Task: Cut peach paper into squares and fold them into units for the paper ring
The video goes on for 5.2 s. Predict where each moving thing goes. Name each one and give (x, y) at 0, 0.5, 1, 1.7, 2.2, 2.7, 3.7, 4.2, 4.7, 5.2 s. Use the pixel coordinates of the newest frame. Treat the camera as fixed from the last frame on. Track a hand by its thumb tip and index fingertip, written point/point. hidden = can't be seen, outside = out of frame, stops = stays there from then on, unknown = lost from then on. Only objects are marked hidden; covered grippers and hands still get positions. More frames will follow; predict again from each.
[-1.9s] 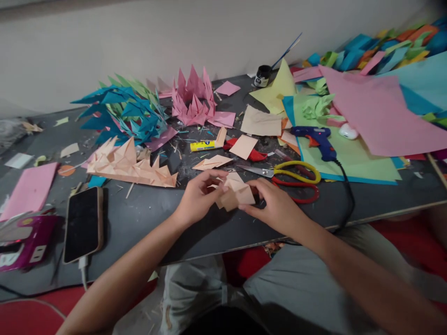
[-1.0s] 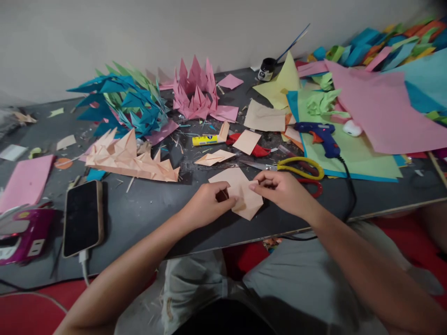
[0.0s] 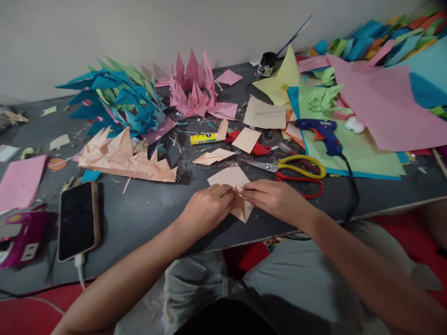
left hand: (233, 201)/(234, 197) (233, 202)/(232, 200) (233, 202)/(232, 200) (236, 201)/(239, 193) (242, 209)/(239, 200) (232, 208)/(231, 204) (245, 219)/(233, 200) (245, 223)/(234, 201) (234, 209)/(238, 200) (231, 203)/(239, 203)
right hand: (249, 197)/(242, 197) (247, 197)/(241, 199) (247, 197)/(240, 199) (246, 197)/(242, 198) (246, 193)/(240, 188) (243, 192)/(237, 186) (249, 218)/(251, 206) (248, 216)/(251, 205) (256, 204)/(254, 205) (258, 197)/(253, 199)

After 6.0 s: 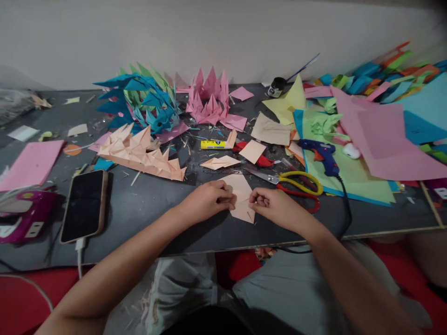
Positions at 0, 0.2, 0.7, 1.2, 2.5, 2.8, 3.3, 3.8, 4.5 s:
peach paper piece folded into a pointed unit: (242, 203) (243, 203) (241, 204) (238, 199) (233, 198) (233, 198) (237, 199) (240, 198) (237, 187)
left hand: (233, 205)/(235, 206) (230, 208)/(234, 204) (235, 199)/(236, 199) (226, 193)/(232, 195) (223, 195)/(225, 198) (222, 197)/(222, 199) (230, 211)/(230, 204) (228, 207)/(229, 205) (236, 202)/(232, 203)
right hand: (253, 205)/(252, 206) (251, 205)/(250, 202) (249, 203)/(248, 196) (244, 206)/(242, 184) (240, 197)/(232, 194) (240, 196)/(232, 195) (241, 196)/(233, 196) (248, 193)/(243, 190) (245, 202)/(238, 197)

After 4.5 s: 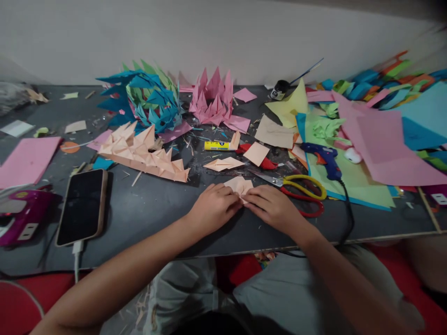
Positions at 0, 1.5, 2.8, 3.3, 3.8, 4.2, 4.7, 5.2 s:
peach paper piece folded into a pointed unit: (242, 190) (235, 196) (243, 191) (239, 193) (243, 187) (245, 200) (240, 196) (239, 197)
left hand: (241, 205)/(237, 206) (236, 204)/(237, 204) (239, 216)/(239, 210) (238, 194)/(234, 192) (246, 198)/(240, 197) (247, 195)/(244, 196) (233, 194)/(233, 197) (228, 196)/(230, 199)
right hand: (249, 205)/(243, 200) (243, 194)/(243, 196) (251, 187)/(250, 190) (244, 194)/(241, 192) (249, 193)/(245, 188) (248, 195)/(244, 187) (244, 193)/(237, 191) (246, 196)/(236, 196)

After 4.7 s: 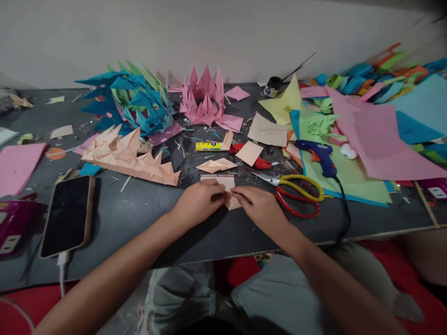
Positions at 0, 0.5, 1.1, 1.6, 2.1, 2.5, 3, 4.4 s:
left hand: (225, 196)/(226, 200) (220, 199)/(223, 202) (218, 206)/(216, 205) (224, 208)/(223, 204) (233, 209)/(231, 208) (234, 210)/(234, 208) (234, 210)/(234, 210) (229, 210)/(231, 205)
right hand: (237, 195)/(230, 194) (239, 198)/(229, 198) (238, 201)/(227, 198) (246, 198)/(235, 193) (248, 206)/(236, 206) (247, 208)/(241, 211) (241, 201)/(241, 207) (247, 201)/(243, 202)

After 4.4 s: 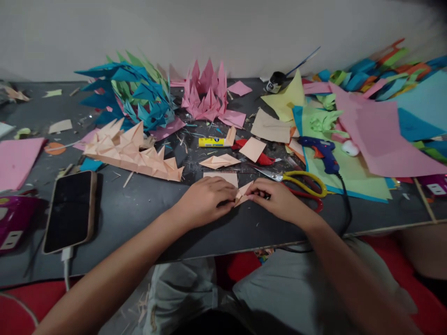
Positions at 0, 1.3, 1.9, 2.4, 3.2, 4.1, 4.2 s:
peach paper piece folded into a pointed unit: (242, 194) (233, 154) stops
peach paper rectangle: (221, 181) (238, 189) (237, 197) (236, 199) (242, 200) stops
left hand: (233, 205)/(234, 200) (229, 191)/(230, 167) (219, 189)/(228, 193) (223, 194)/(229, 198) (225, 210)/(240, 197) (231, 204)/(232, 197) (231, 200)/(232, 197)
right hand: (250, 196)/(246, 197) (252, 192)/(251, 168) (257, 195)/(241, 198) (255, 202)/(243, 199) (255, 200)/(240, 199) (241, 212)/(238, 197) (240, 204)/(236, 200)

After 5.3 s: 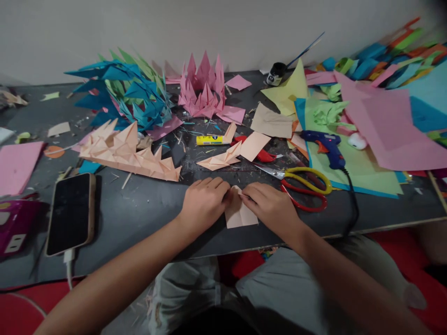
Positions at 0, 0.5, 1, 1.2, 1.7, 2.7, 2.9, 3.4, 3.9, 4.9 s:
peach paper rectangle: (239, 208) (239, 210) (238, 208) (238, 209) (240, 211) (236, 207) (241, 211) (238, 215) (250, 201) (239, 208)
left hand: (228, 192)/(223, 195) (231, 204)/(232, 201) (229, 202)/(228, 202) (228, 202)/(228, 203) (236, 204)/(234, 201) (239, 221)/(216, 220) (235, 198)/(230, 199) (228, 200)/(237, 193) (235, 191)/(232, 197) (231, 193)/(224, 196)
right hand: (245, 196)/(244, 198) (251, 200)/(240, 199) (246, 200)/(238, 199) (246, 200)/(238, 199) (243, 202)/(238, 198) (243, 197)/(233, 189) (244, 197)/(235, 190) (239, 203)/(240, 196) (247, 198)/(246, 191) (246, 197)/(244, 199)

